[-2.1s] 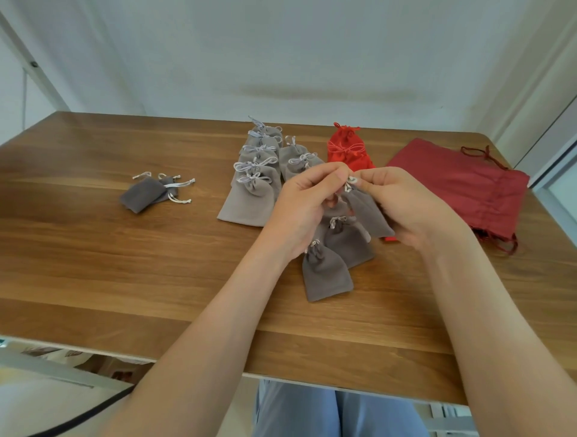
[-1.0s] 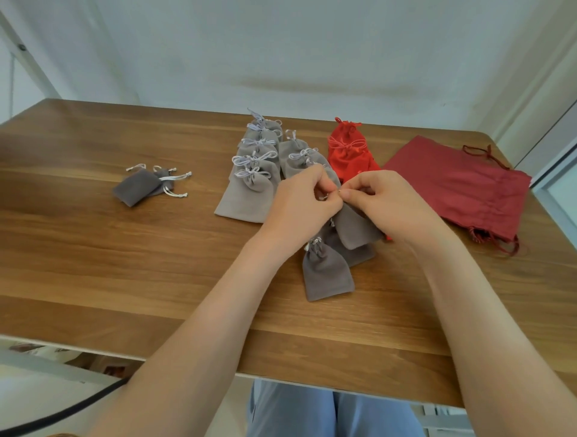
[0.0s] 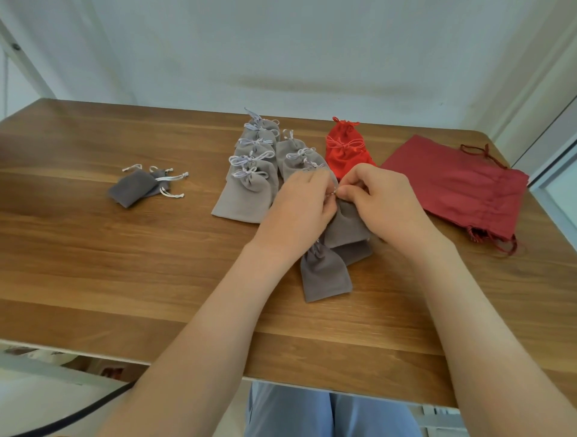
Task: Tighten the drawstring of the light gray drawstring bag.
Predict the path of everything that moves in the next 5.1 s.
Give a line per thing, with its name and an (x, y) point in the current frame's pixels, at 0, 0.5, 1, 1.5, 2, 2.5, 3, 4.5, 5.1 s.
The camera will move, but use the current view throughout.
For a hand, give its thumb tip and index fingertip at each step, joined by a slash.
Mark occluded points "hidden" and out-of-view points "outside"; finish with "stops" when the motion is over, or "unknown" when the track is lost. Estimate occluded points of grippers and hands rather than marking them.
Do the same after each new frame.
small gray drawstring pouch: (346, 224) (348, 217) (347, 218) (349, 214) (358, 200) (341, 202) (281, 279) stops
small gray drawstring pouch: (132, 188) (132, 188) (132, 188) (132, 188) (132, 188) (132, 188) (132, 188) (127, 171) (289, 179)
left hand: (328, 192)/(328, 193) (327, 179)/(328, 187) (335, 177)/(336, 180) (336, 171)/(335, 172) (333, 173)/(329, 165) (328, 160)/(326, 168) (249, 194)/(251, 207) (103, 176)/(107, 175) (256, 145)/(274, 101)
right hand: (340, 187)/(339, 190) (343, 176)/(328, 187) (347, 180)/(346, 185) (348, 177)/(334, 182) (346, 170)/(342, 177) (329, 187)/(324, 172) (272, 273)/(271, 238) (187, 201)/(189, 178) (296, 164)/(287, 152)

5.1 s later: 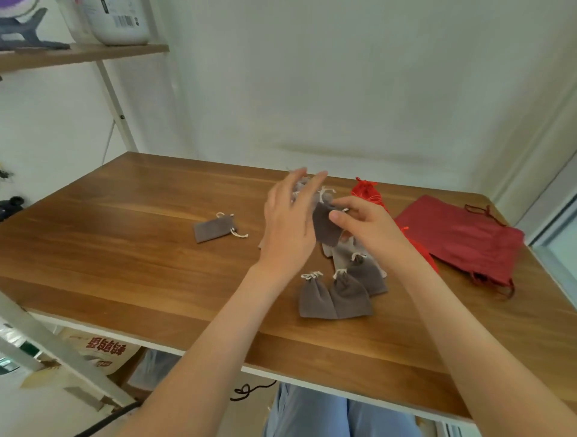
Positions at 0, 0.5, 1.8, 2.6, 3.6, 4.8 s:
small gray drawstring pouch: (326, 223) (351, 235) (349, 244) (346, 241) (324, 232) (322, 233)
left hand: (306, 198)/(320, 169) (328, 207)/(326, 227) (336, 207)/(338, 209) (341, 216)/(347, 217) (335, 213)/(332, 217) (331, 217)/(330, 219)
right hand: (331, 212)/(324, 203) (351, 214)/(345, 221) (348, 211)/(341, 213) (349, 212)/(346, 210) (348, 218)/(339, 210) (352, 228)/(346, 227)

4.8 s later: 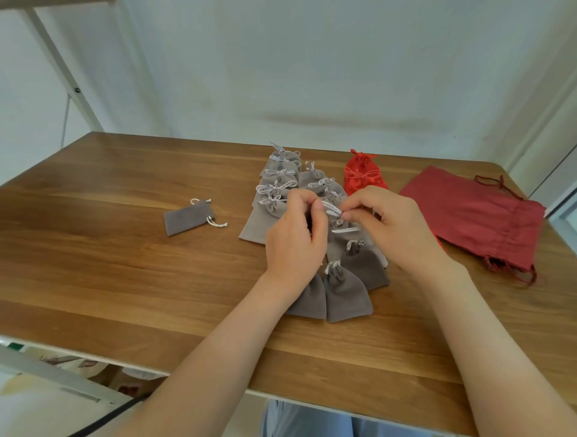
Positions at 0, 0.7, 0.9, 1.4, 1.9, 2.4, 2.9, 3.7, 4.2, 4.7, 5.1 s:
small gray drawstring pouch: (309, 221) (332, 232) (321, 228) (341, 248) (326, 223) (333, 232) (337, 233) (339, 238) (337, 239) (347, 240) (343, 233)
left hand: (319, 202)/(318, 204) (321, 206)/(322, 211) (333, 210)/(334, 208) (353, 220)/(352, 226) (322, 193)/(331, 200) (330, 197)/(343, 195) (331, 200)/(332, 198) (333, 201)/(339, 206) (328, 200)/(336, 199) (338, 205)/(339, 207) (330, 203)/(334, 202)
right hand: (346, 212)/(338, 211) (343, 209)/(331, 203) (342, 203)/(332, 201) (349, 206)/(341, 212) (345, 212)/(328, 196) (361, 201)/(362, 211) (350, 199)/(344, 202) (335, 207)/(325, 203) (334, 208)/(336, 198) (340, 211)/(327, 205) (344, 203)/(333, 199)

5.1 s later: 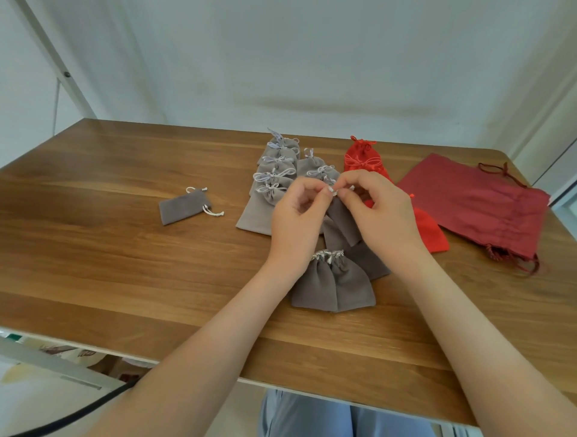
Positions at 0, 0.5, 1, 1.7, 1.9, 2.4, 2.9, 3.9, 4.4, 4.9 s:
small gray drawstring pouch: (342, 222) (352, 232) (335, 229) (334, 230) (351, 234) (354, 239) (345, 236) (343, 205) (348, 212) (273, 277)
left hand: (329, 190)/(333, 189) (340, 202)/(345, 204) (331, 191)/(342, 188) (334, 191)/(342, 191) (339, 197)/(343, 196) (335, 215)/(333, 219) (328, 201)/(327, 205) (323, 189)/(327, 183) (336, 192)/(327, 180) (287, 238)/(275, 242)
right hand: (343, 190)/(332, 187) (348, 197)/(348, 178) (341, 198)/(330, 196) (339, 196)/(335, 205) (342, 196)/(337, 206) (339, 204)/(340, 213) (340, 199)/(325, 200) (360, 182)/(356, 186) (350, 182)/(340, 186) (313, 209)/(306, 206)

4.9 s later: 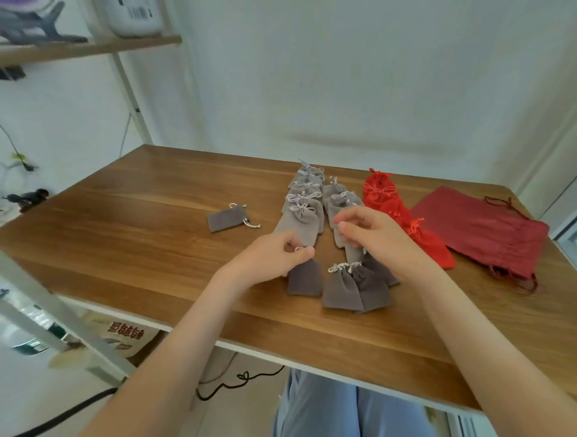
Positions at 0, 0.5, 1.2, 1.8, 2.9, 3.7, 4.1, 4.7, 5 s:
small gray drawstring pouch: (305, 276) (324, 287) stops
small gray drawstring pouch: (227, 218) (219, 215) (321, 210) (352, 222) (364, 242) (358, 241) (362, 236) (363, 246) (359, 243)
left hand: (315, 246)/(304, 251) (241, 226)/(234, 198) (305, 188)/(305, 165) (319, 196)/(329, 210) (356, 202)/(350, 204) (347, 196)/(344, 206) (356, 207)/(362, 207) (358, 208)/(363, 213) (357, 211)/(366, 214)
right hand: (338, 224)/(332, 221) (307, 231)/(300, 228) (341, 189)/(336, 168) (391, 199)/(381, 201) (355, 215)/(352, 214) (356, 217)/(353, 220) (365, 207)/(362, 208) (364, 211)/(362, 210) (361, 212)/(359, 205)

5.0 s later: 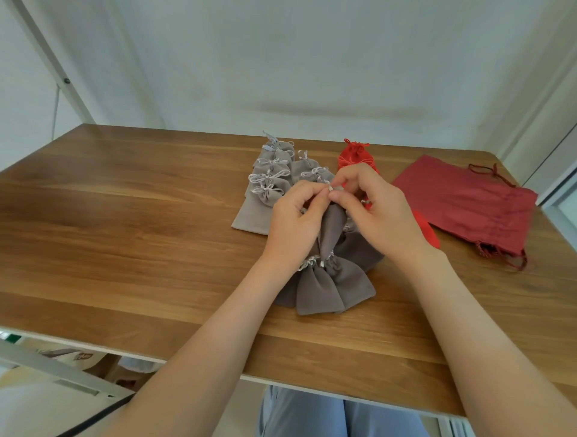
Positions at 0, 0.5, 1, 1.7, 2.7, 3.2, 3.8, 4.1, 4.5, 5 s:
small gray drawstring pouch: (331, 229) (337, 230) (334, 226) (322, 218) (328, 233) (333, 235) stops
left hand: (328, 191)/(338, 194) (344, 201)/(346, 184) (339, 195)/(342, 196) (323, 184)/(329, 177) (327, 193)/(335, 195) (318, 192)/(331, 198) (324, 189)/(334, 192) (320, 188)/(337, 189) (325, 189)/(334, 188) (329, 190)/(344, 191)
right hand: (332, 192)/(329, 184) (344, 187)/(344, 187) (346, 185)/(335, 178) (318, 199)/(324, 194) (344, 195)/(332, 195) (330, 197)/(322, 195) (331, 197)/(327, 183) (334, 195)/(332, 193) (329, 196)/(335, 190) (331, 198)/(323, 208)

